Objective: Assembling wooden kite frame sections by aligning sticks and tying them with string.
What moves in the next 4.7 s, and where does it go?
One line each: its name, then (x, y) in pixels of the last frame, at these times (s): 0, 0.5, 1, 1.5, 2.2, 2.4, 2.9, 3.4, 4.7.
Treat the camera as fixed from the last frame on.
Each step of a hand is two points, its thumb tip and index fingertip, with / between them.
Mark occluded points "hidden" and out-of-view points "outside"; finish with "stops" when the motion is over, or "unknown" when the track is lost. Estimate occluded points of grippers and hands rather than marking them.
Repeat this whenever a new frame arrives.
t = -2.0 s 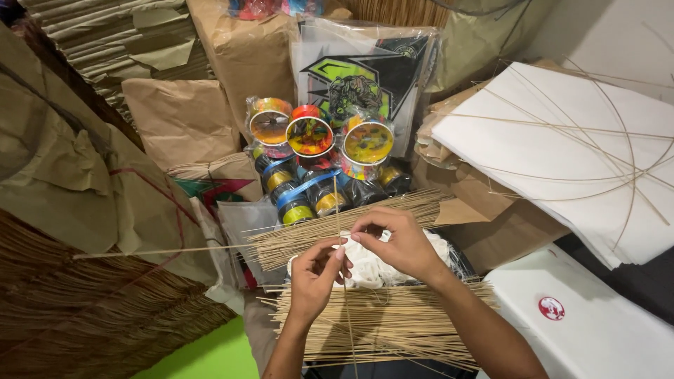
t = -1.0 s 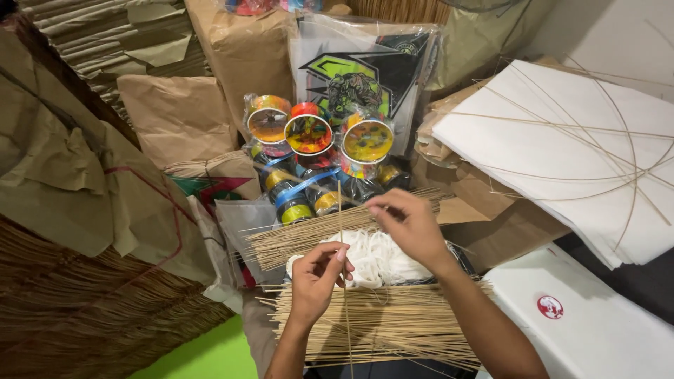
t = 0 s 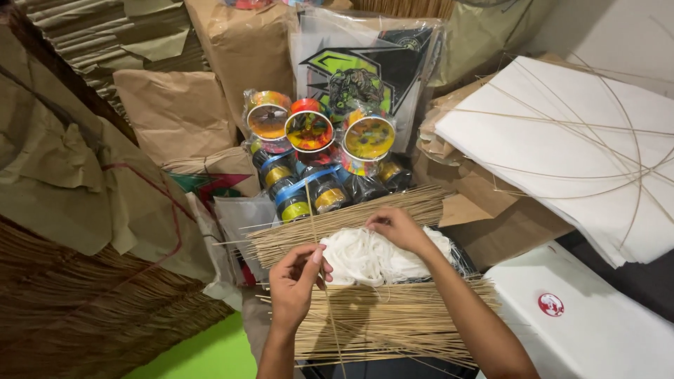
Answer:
thin bamboo stick: (326, 293) (326, 291) (329, 298) (346, 300) hidden hidden hidden hidden (420, 245)
thin bamboo stick: (335, 226) (345, 215) (340, 214) hidden hidden hidden (338, 217) (340, 219) (544, 129)
left hand: (319, 255)/(327, 250) (320, 255)/(327, 249) (312, 245)/(318, 241) (291, 284)/(296, 283) (317, 308)/(323, 307) (318, 309)/(323, 307) (315, 313)/(322, 314) (321, 311)/(327, 312) (414, 176)/(417, 177)
right hand: (368, 227)/(364, 227) (371, 212)/(367, 212) (355, 211)/(349, 208) (361, 302)/(358, 305) (395, 277)/(391, 276) (367, 225)/(374, 234) (349, 218)/(349, 225) (340, 225)/(338, 226) (533, 141)/(534, 136)

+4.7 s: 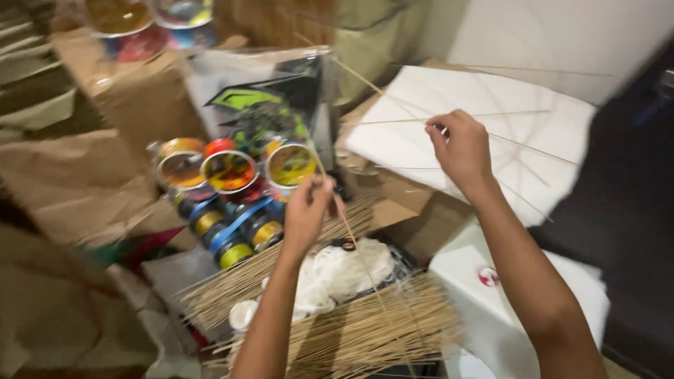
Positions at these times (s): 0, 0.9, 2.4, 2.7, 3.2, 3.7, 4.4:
thin bamboo stick: (358, 248) (460, 140) (453, 146) stops
thin bamboo stick: (434, 118) (485, 124) (466, 125) stops
left hand: (333, 185)/(338, 185) (370, 118)/(371, 121) (311, 296)/(313, 287) (318, 300)/(318, 289) (317, 303)/(318, 294) stops
right hand: (429, 130)/(429, 125) (441, 148)/(432, 146) (336, 286)/(332, 282) (331, 294)/(327, 291) stops

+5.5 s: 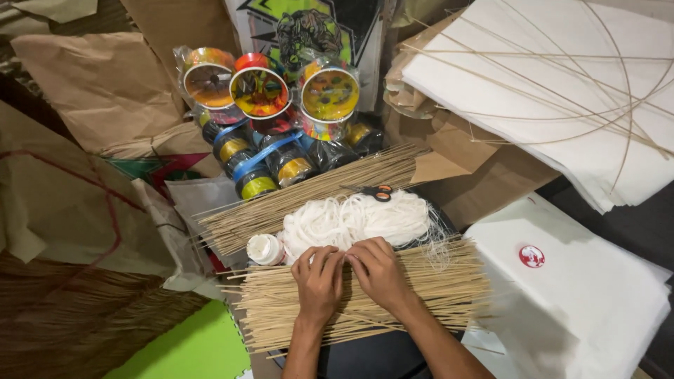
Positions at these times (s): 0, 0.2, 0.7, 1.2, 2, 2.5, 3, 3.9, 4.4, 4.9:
strand of white string: hidden hidden hidden hidden (351, 255) (351, 256) (350, 258) (354, 247) (382, 260) (377, 261)
left hand: (339, 258)/(343, 254) (340, 257)/(343, 256) (338, 258)/(342, 254) (340, 258)/(343, 256) (345, 260)/(343, 258) (346, 260)/(342, 252) (354, 264)/(350, 255) (358, 243)/(358, 220) (358, 236)/(351, 219) (349, 266)/(346, 216)
right hand: (350, 257)/(347, 254) (352, 256)/(348, 253) (351, 257)/(349, 254) (354, 256)/(351, 252) (357, 254)/(354, 250) (358, 254)/(353, 250) (360, 258)/(354, 261) (362, 249)/(354, 249) (416, 280)/(415, 288) (404, 272)/(403, 278)

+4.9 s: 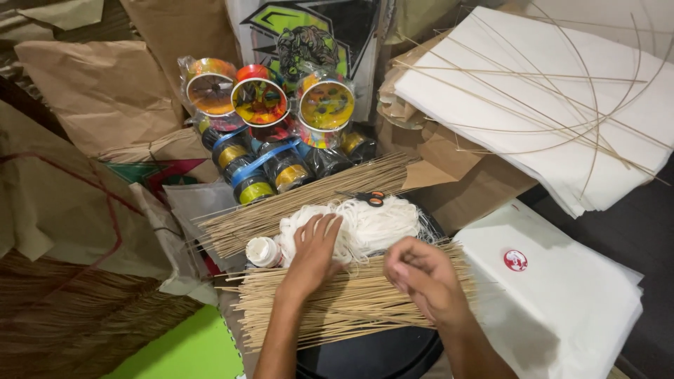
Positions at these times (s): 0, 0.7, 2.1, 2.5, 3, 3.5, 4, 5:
strand of white string: (369, 258) (386, 241) (385, 241) (411, 240) (427, 229) (421, 223) (353, 231) (437, 207)
left hand: (342, 267)/(340, 219) (345, 264)/(354, 278) (374, 259)/(370, 223) (363, 251)/(365, 235) (348, 236)/(350, 237) (352, 230)/(358, 225) (353, 219)/(359, 219) (344, 226)/(345, 222)
right hand: (394, 268)/(393, 273) (433, 205)/(429, 200) (427, 215)/(409, 232) (511, 215)/(489, 234) (586, 214)/(562, 239) (510, 219)/(500, 215) (359, 247)/(350, 247) (600, 201)/(576, 200)

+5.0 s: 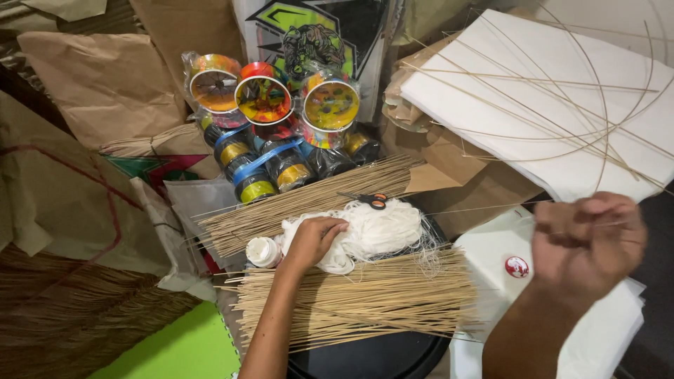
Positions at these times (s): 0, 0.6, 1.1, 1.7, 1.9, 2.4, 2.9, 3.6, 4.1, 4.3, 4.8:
strand of white string: (442, 213) (426, 204) (364, 201) (400, 224) (395, 232) (397, 228) (378, 221) (364, 193) (393, 210) (392, 217) (354, 198)
left hand: (347, 228)/(348, 223) (299, 223)/(316, 233) (207, 190)/(223, 185) (389, 248)/(389, 210) (389, 242)/(392, 249) (406, 244)/(408, 232) (356, 210)/(360, 213) (286, 187)/(294, 190) (398, 228)/(396, 203) (384, 222)/(389, 225) (281, 189)/(276, 177)
right hand: (612, 214)/(587, 212) (557, 175)/(537, 179) (488, 196)/(477, 202) (409, 217)/(401, 224) (400, 220)/(395, 227) (398, 224)/(393, 229) (407, 226)/(398, 228) (453, 189)/(438, 193) (404, 205)/(392, 209) (410, 205)/(399, 208) (444, 199)/(432, 201)

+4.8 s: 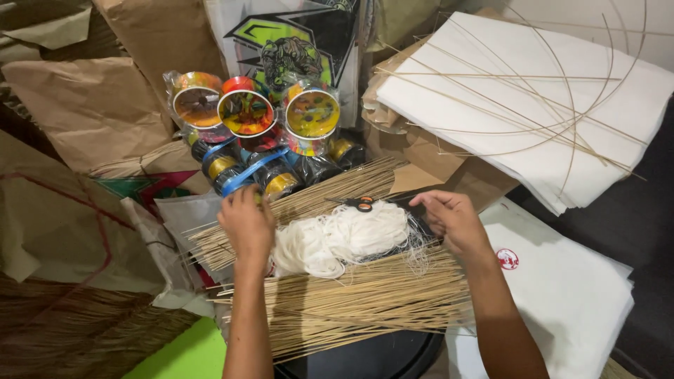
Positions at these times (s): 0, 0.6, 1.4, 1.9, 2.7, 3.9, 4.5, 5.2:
strand of white string: (337, 203) (376, 208) (378, 214) (391, 205) (383, 222) (389, 222) (405, 201) (396, 205)
left hand: (266, 200)/(260, 189) (333, 220)/(340, 223) (298, 201)/(281, 172) (357, 220)/(362, 225) (384, 226)/(388, 230) (387, 227)/(391, 231) (358, 218)/(361, 221) (354, 215)/(359, 219)
right hand: (424, 198)/(413, 201) (431, 189)/(416, 197) (418, 205)/(411, 207) (424, 193)/(421, 193) (387, 246)/(372, 209) (404, 248)/(393, 205) (452, 196)/(451, 191) (438, 201)/(434, 196)

